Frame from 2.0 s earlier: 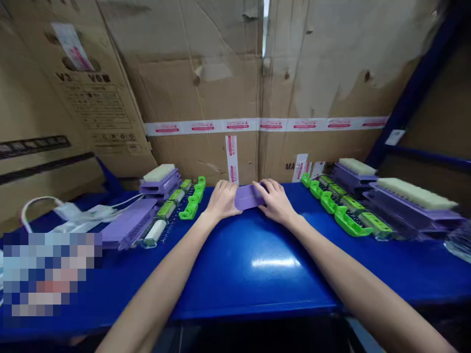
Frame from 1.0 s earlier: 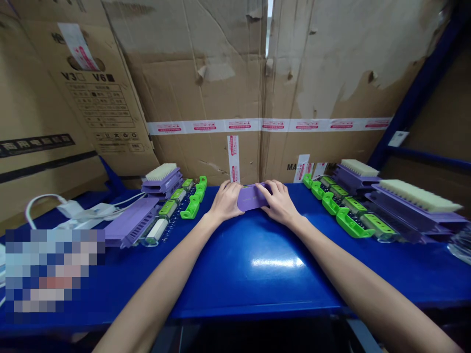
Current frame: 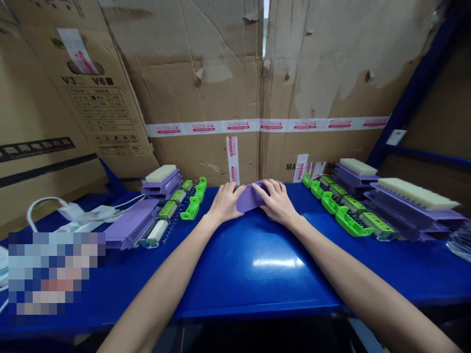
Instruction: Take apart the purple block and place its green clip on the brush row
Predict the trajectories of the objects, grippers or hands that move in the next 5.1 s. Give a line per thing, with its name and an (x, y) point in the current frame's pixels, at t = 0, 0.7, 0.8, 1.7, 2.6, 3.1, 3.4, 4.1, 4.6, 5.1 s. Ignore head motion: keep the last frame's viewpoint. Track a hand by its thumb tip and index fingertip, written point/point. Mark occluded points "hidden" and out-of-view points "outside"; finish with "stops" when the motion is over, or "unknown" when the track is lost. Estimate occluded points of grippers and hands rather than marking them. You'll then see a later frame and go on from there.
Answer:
thin dark screwdriver: hidden hidden hidden hidden (281, 179) (274, 186) stops
left hand: (242, 207)/(246, 187) (242, 207)/(244, 187) (243, 207)/(242, 186) (239, 205)/(242, 183) (242, 198)/(240, 185) (242, 199)/(240, 183) (244, 201)/(244, 185) stops
right hand: (263, 202)/(253, 184) (261, 203)/(254, 182) (261, 203)/(256, 182) (257, 205)/(255, 183) (282, 183)/(279, 179) (272, 188)/(266, 190) stops

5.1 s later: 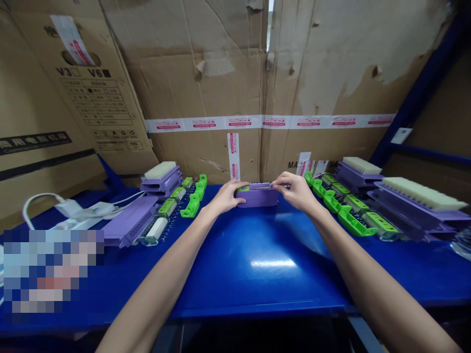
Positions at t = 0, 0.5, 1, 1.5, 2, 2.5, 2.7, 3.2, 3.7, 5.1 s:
purple block housing: (258, 197) (261, 195) (260, 192) (259, 192) (257, 193) (259, 193) (263, 190) (266, 188) (267, 187) (261, 182)
green U-shaped clip: (244, 187) (242, 192) (236, 198) (232, 198) (226, 198) stops
small flat green plate: hidden hidden hidden hidden hidden hidden hidden hidden (243, 178) (265, 191)
metal wire spring: hidden hidden hidden hidden hidden hidden hidden (230, 178) (228, 175) (250, 186)
thin dark screwdriver: (278, 186) (277, 188) (291, 181) (286, 193) hidden hidden hidden hidden hidden (295, 199)
left hand: (246, 201)/(251, 184) (251, 204)/(252, 188) (248, 199)/(243, 188) (239, 189)/(233, 184) (223, 187)/(222, 183) (237, 198)/(238, 195) (231, 189)/(231, 188) (225, 177)/(225, 177) (213, 168)/(213, 171) (234, 180)/(233, 181)
right hand: (274, 186)/(269, 189) (271, 189)/(268, 189) (291, 181)/(287, 181) (290, 190)/(288, 187) (264, 196)/(263, 183) (270, 193)/(266, 183) (274, 191)/(270, 182) (275, 189)/(274, 180) (279, 186)/(282, 176) (264, 190)/(262, 186)

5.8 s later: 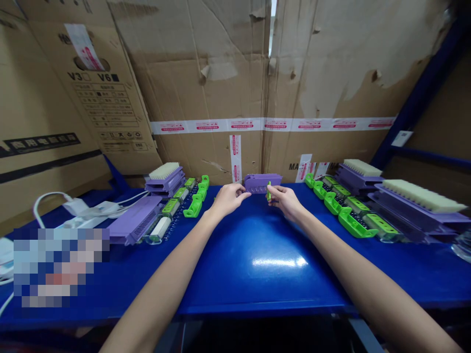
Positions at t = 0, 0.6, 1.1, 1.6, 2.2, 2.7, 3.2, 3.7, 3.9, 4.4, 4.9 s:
small flat green plate: (269, 193) (271, 189) (279, 186) (264, 195) (228, 185) (162, 218) (162, 221) (159, 223) stops
metal wire spring: (256, 191) (257, 193) (257, 194) (249, 197) (240, 202) stops
left hand: (250, 194)/(246, 194) (247, 192)/(246, 202) (242, 190)/(242, 193) (263, 201)/(258, 189) (229, 191)/(228, 189) (164, 221)/(156, 231) (163, 223)/(154, 234) (181, 216)/(173, 212) (208, 207)/(206, 199) (220, 200)/(224, 202) (214, 199)/(215, 205)
right hand: (266, 186)/(268, 192) (268, 188)/(267, 185) (278, 183)/(278, 180) (263, 197)/(263, 186) (260, 197)/(259, 191) stops

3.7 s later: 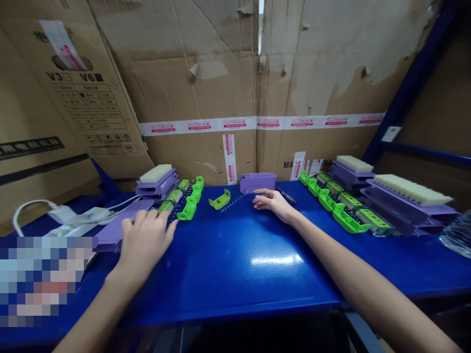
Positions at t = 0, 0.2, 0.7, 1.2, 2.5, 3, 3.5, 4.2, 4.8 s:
green U-shaped clip: (219, 201) (219, 201) (224, 201) (221, 200) (178, 228) stops
left hand: (175, 219)/(166, 215) (202, 209)/(200, 201) (215, 201)/(219, 203) (209, 200)/(210, 206) (163, 237)/(175, 241) (160, 239)/(173, 242) (164, 237)/(177, 241) (165, 241)/(179, 233) (243, 204)/(238, 199)

